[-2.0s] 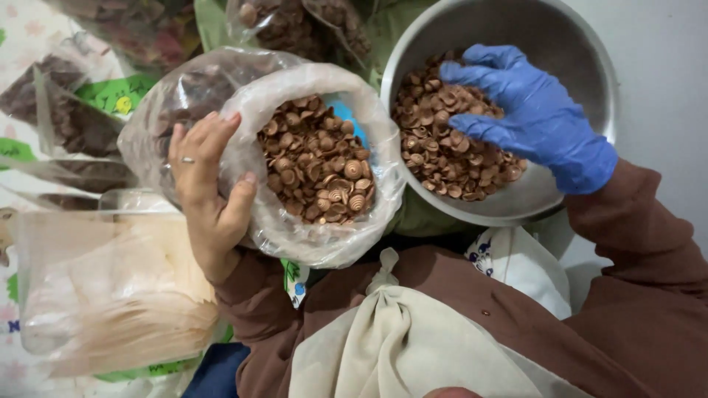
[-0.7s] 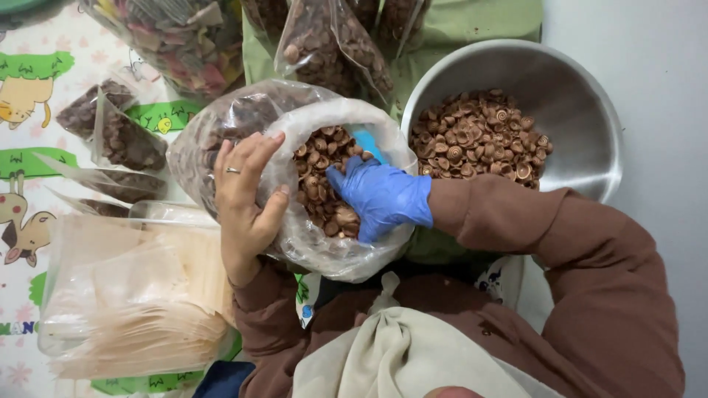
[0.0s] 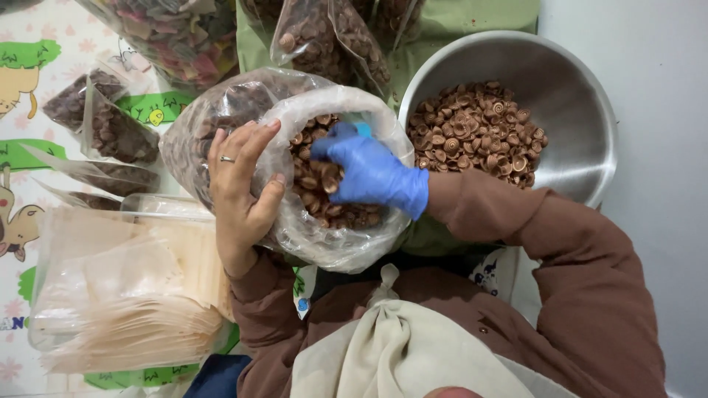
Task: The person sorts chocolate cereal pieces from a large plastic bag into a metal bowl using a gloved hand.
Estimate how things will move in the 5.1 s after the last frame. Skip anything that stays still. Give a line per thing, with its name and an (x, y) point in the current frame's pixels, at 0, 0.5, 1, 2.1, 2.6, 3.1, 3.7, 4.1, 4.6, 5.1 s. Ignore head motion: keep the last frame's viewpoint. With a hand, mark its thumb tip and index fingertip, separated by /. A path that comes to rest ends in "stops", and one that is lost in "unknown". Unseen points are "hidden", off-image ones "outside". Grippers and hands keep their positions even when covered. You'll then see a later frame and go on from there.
handful of chocolate cereal: (330, 177) (437, 117) hidden hidden hidden hidden hidden hidden hidden hidden
handful of chocolate cereal: hidden hidden hidden hidden hidden (335, 154) (377, 135) (515, 115) hidden hidden
right hand: (327, 191)/(308, 163) (424, 148)/(413, 110) (423, 140)/(410, 114) (311, 153)/(335, 148) (296, 185)/(321, 146) (309, 182)/(315, 147) (345, 170)/(344, 128) (490, 142)/(488, 109) (488, 174)/(454, 146) (466, 150)/(451, 119)

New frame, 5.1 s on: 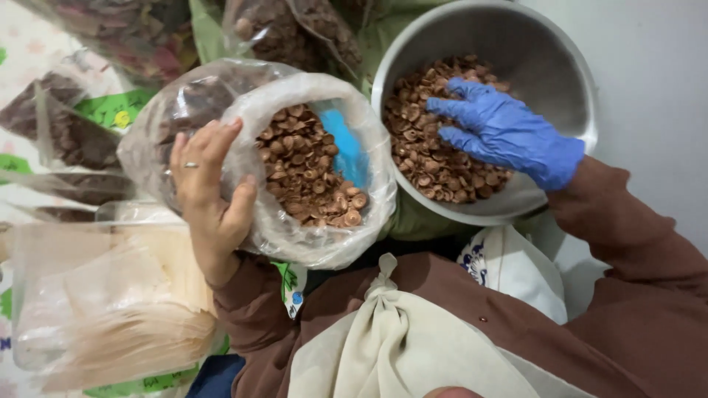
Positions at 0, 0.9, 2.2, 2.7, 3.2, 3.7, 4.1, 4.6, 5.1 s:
handful of chocolate cereal: hidden hidden hidden hidden (296, 169) (471, 108) hidden hidden hidden
right hand: (442, 133)/(425, 101) (282, 193)/(263, 175) (311, 232)/(266, 143) (314, 202)/(286, 178) (300, 191)/(265, 167) (452, 138)/(442, 114) (426, 136)/(415, 110) (260, 193)/(261, 142) (314, 196)/(307, 187)

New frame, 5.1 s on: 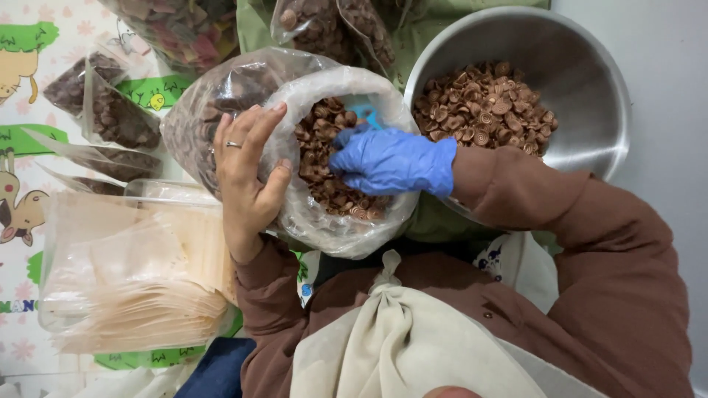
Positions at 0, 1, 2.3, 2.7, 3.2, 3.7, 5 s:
handful of chocolate cereal: hidden hidden (347, 160) (512, 120) hidden hidden hidden
right hand: (341, 184)/(335, 176) (345, 206)/(297, 120) (350, 178)/(327, 157) (501, 147)/(485, 118) (351, 201)/(332, 156) (348, 204)/(307, 142) (492, 108)/(499, 90)

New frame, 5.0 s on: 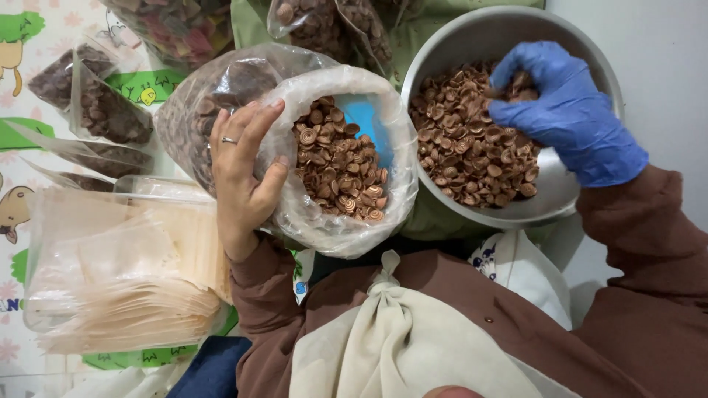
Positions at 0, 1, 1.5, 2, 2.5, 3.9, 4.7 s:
right hand: (491, 107)/(499, 89) (301, 174)/(302, 158) (348, 218)/(298, 142) (333, 201)/(302, 151) (316, 177)/(290, 139) (471, 112)/(460, 84) (305, 212)/(282, 184)

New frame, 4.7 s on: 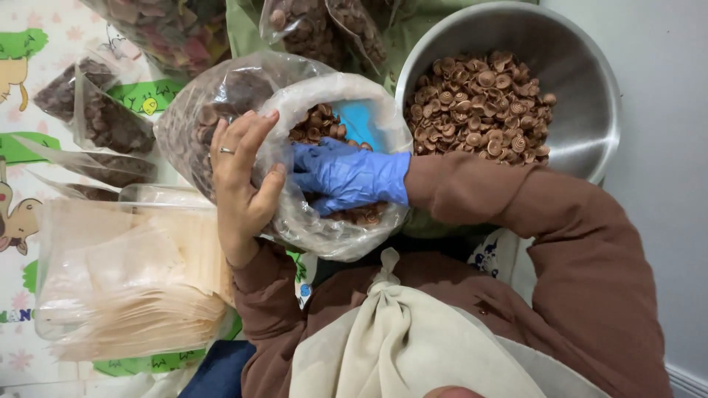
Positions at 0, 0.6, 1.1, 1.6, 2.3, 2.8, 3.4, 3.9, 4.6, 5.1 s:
handful of chocolate cereal: hidden hidden hidden hidden hidden (318, 146) (474, 104) hidden hidden hidden
right hand: (301, 215)/(278, 188) (308, 231)/(278, 182) (336, 183)/(311, 157) (295, 156)/(314, 149) (335, 201)/(293, 154) (317, 183)/(296, 145) (453, 138)/(440, 100) (389, 172)/(364, 142) (318, 196)/(291, 143) (322, 196)/(299, 148)

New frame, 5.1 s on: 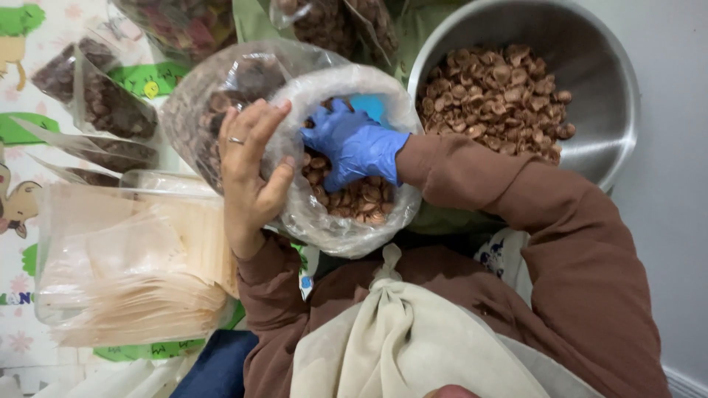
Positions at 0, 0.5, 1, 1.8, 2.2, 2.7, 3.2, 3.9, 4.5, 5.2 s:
handful of chocolate cereal: hidden hidden (322, 134) (521, 97) hidden hidden hidden hidden hidden hidden
handful of chocolate cereal: hidden hidden hidden hidden hidden hidden hidden hidden (325, 156) (537, 81)
left hand: (292, 159)/(286, 108) (291, 160)/(285, 109) (290, 160)/(285, 108) (288, 160)/(284, 110) (290, 160)/(285, 109) (294, 160)/(289, 108) (275, 150)/(270, 99) (279, 154)/(274, 109) stops
right hand: (327, 190)/(304, 140) (333, 188)/(298, 146) (315, 173)/(305, 127) (502, 117)/(501, 75) (360, 206)/(339, 153) (364, 189)/(323, 151) (374, 189)/(315, 117) (358, 203)/(298, 151) (333, 176)/(308, 150) (504, 110)/(506, 72)

